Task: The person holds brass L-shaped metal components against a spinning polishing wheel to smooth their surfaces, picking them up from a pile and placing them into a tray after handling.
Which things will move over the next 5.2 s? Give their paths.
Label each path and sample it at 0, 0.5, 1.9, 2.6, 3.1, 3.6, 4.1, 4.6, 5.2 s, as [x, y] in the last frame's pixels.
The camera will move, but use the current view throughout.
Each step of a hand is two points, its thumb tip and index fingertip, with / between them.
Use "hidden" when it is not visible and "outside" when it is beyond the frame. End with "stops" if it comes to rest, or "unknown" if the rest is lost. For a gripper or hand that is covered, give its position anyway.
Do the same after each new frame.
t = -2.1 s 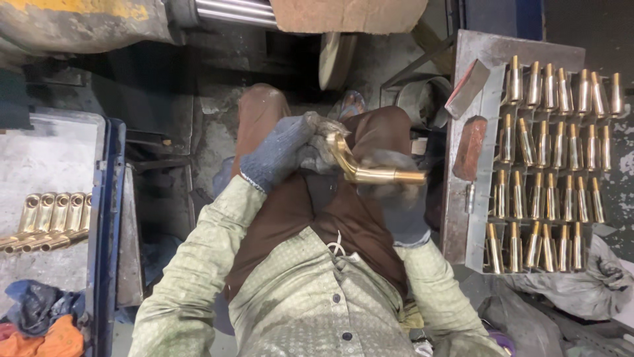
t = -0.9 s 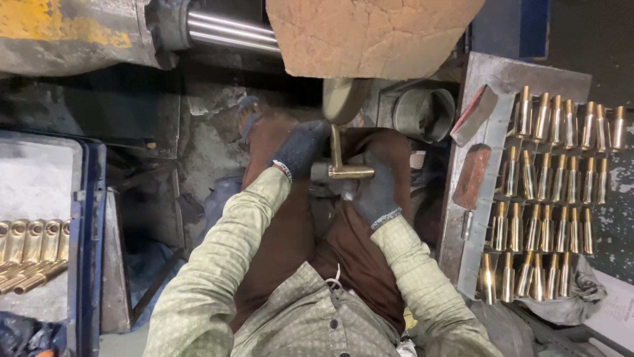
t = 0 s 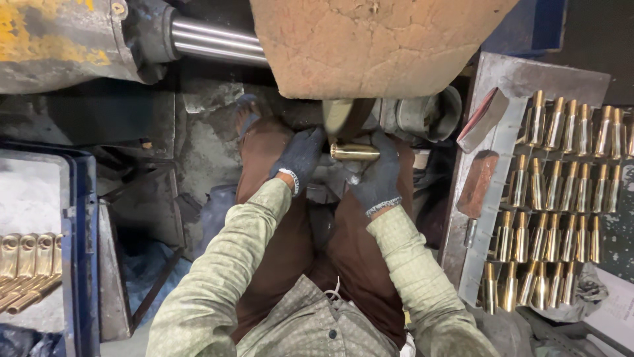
brass L-shaped component: [350, 152] [344, 139] [352, 188] [345, 169] [344, 151] [360, 211] [346, 163] [335, 155] [342, 165]
left hand: [321, 133]/[324, 136] [322, 134]/[324, 122] [339, 160]/[332, 126] [297, 115]/[325, 122] [294, 106]/[316, 117] [301, 155]/[334, 153] [302, 120]/[328, 121] [301, 118]/[320, 115] [294, 130]/[321, 129]
right hand: [378, 133]/[359, 132] [369, 125]/[355, 128] [306, 215]/[301, 205] [315, 152]/[306, 161] [309, 137]/[304, 140] [316, 231]/[318, 220] [317, 186]/[320, 189] [316, 166]/[317, 170] [324, 192]/[335, 186]

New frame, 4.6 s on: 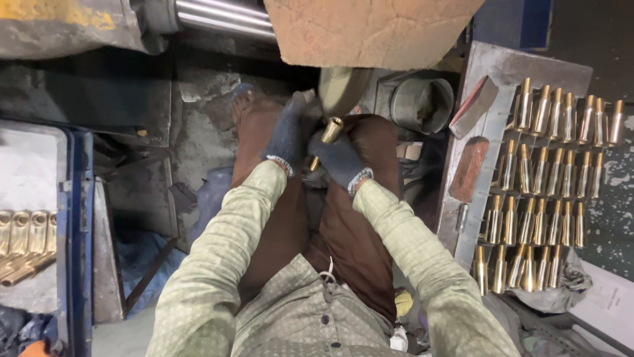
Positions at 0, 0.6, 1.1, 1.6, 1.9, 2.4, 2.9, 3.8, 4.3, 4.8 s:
brass L-shaped component: [331, 132] [337, 139] [329, 127] [357, 183] [359, 135] [344, 118] [344, 124] [337, 118] [344, 113] [298, 180]
left hand: [298, 94]/[316, 93] [291, 104]/[317, 105] [292, 96]/[309, 96] [347, 154]/[359, 144] [336, 132]/[343, 134] [328, 118]/[334, 125] [323, 123]/[332, 129] [279, 114]/[298, 108] [294, 107]/[306, 100] [322, 183]/[320, 174]
right hand: [312, 144]/[314, 148] [320, 165]/[331, 161] [314, 145]/[318, 143] [330, 207]/[327, 194] [350, 147]/[353, 139] [343, 129]/[347, 115] [346, 159]/[343, 159] [328, 129]/[325, 126] [335, 125]/[332, 129] [353, 224]/[376, 189]

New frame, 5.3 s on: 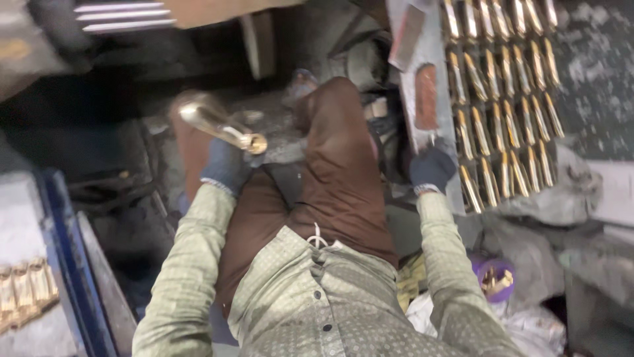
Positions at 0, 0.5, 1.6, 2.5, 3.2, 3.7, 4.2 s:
brass L-shaped component: [228, 129] [251, 125] [266, 109] [251, 90] [287, 128] [273, 93] [280, 90]
short steel rod: [433, 142] [404, 148] [294, 103] [277, 84] [328, 130] [301, 88] [300, 87]
left hand: [244, 129]/[248, 129] [237, 118]/[245, 112] [220, 89]/[228, 84] [214, 71]/[225, 71] [240, 106]/[243, 87] [229, 76]/[231, 65] [235, 76]/[237, 65]
right hand: [420, 156]/[436, 149] [417, 150]/[408, 150] [299, 107]/[290, 93] [285, 77]/[286, 88] [319, 132]/[317, 118] [303, 91]/[298, 80] [299, 92]/[295, 88]

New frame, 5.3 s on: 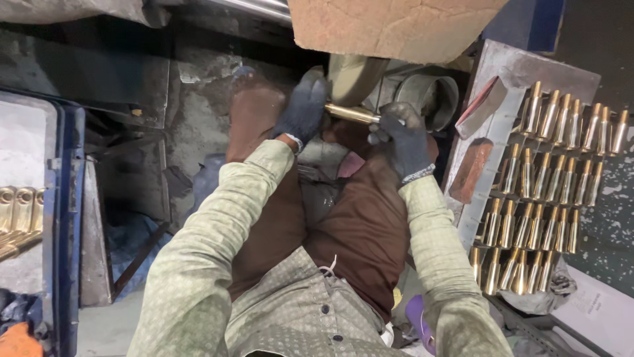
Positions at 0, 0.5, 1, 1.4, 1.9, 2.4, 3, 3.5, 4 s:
brass L-shaped component: [350, 114] [343, 111] [340, 111] [351, 116] [352, 117] [349, 114] [327, 104] [322, 100] [329, 102]
short steel rod: [378, 120] [371, 116] [368, 118] [368, 115] [370, 117] [372, 115] [370, 113] [349, 105] [351, 105]
left hand: [319, 81]/[323, 73] [310, 83]/[313, 76] [312, 81]/[317, 77] [314, 80]/[315, 69] [315, 82]/[320, 79] [320, 91]/[322, 72] [303, 76]/[307, 59] [293, 68]/[299, 62] [292, 70]/[296, 59]
right hand: [383, 115]/[384, 112] [375, 109]/[376, 110] [377, 108]/[375, 109] [377, 108]/[377, 110] [375, 114]/[372, 118] [382, 102]/[373, 113] [363, 118]/[363, 106] [356, 104]/[358, 105] [361, 89]/[358, 97]

